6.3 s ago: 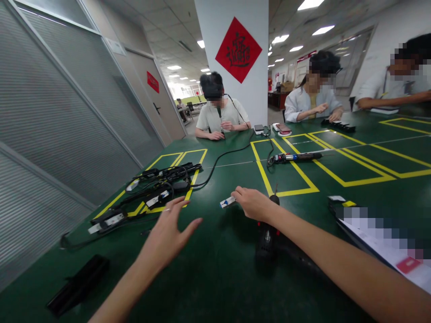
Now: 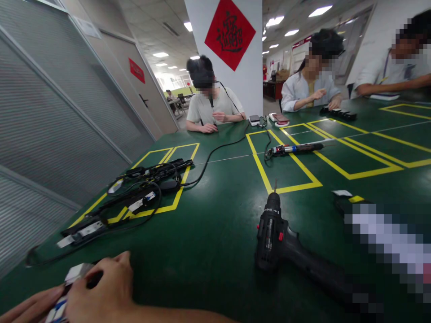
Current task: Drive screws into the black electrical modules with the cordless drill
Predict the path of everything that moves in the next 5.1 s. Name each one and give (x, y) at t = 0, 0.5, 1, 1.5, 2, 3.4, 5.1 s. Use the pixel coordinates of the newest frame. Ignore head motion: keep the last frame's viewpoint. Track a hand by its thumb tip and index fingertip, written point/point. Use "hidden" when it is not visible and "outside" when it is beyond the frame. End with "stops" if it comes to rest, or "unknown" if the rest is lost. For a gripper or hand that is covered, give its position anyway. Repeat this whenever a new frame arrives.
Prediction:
black cordless drill: (286, 244) (286, 244) (286, 244) (286, 244) (286, 244) (275, 237) (339, 231)
black electrical module with white insert: (73, 289) (68, 294) (100, 257) (182, 230) (235, 208) (235, 193) (235, 193)
right hand: (78, 280)/(90, 279) (77, 288)/(82, 282) (105, 249)/(112, 241) (184, 219)/(188, 209) (245, 230)/(244, 212) (293, 258)/(280, 223) (309, 243)/(296, 235)

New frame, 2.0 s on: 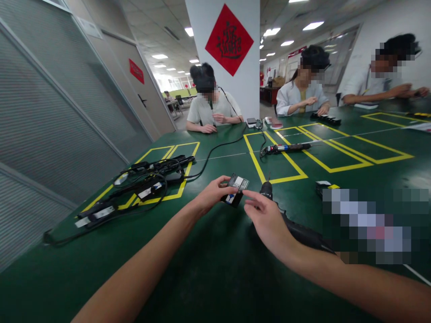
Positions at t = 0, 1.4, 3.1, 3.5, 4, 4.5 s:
black cordless drill: (293, 229) (265, 213) (305, 200) (299, 198) (294, 205) (292, 204)
right hand: (242, 203)/(242, 191) (280, 228)/(270, 203) (290, 210)/(281, 206) (285, 207)/(279, 208) (282, 216)/(285, 233) (280, 216)/(280, 226)

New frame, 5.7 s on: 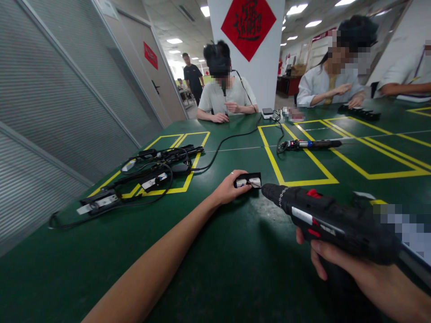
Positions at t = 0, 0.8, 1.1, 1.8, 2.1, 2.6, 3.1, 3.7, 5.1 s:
black cordless drill: (333, 226) (313, 238) (320, 230) (309, 236) (285, 251) (308, 238) (314, 234) (321, 231) (324, 228)
right hand: (312, 235)/(300, 239) (292, 248)/(280, 234) (298, 243)/(290, 246) (295, 251)/(284, 233) (279, 280)/(275, 207) (290, 247)/(277, 212) (292, 251)/(286, 244) (290, 249)/(291, 249) (298, 240)/(292, 243)

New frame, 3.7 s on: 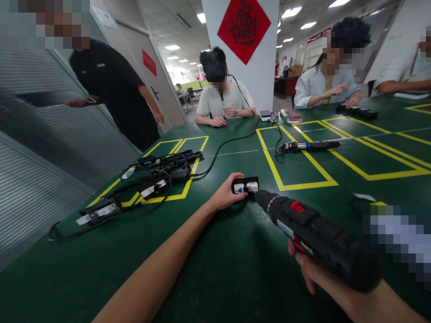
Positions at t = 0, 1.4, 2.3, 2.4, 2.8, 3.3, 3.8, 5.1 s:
right hand: (289, 257)/(291, 257) (297, 248)/(291, 251) (302, 246)/(296, 257) (300, 248)/(294, 251) (302, 244)/(296, 250) (304, 243)/(297, 257) (303, 244)/(298, 256) (299, 243)/(292, 248)

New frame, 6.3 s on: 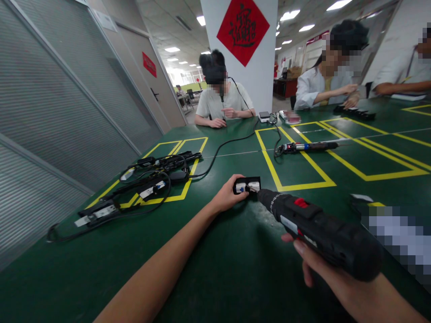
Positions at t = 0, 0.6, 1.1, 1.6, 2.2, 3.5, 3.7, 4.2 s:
right hand: (296, 241)/(295, 260) (298, 241)/(297, 210) (297, 241)/(292, 240) (293, 247)/(286, 244) (296, 243)/(289, 242) (299, 242)/(291, 248) (299, 242)/(290, 246) (301, 244)/(291, 238)

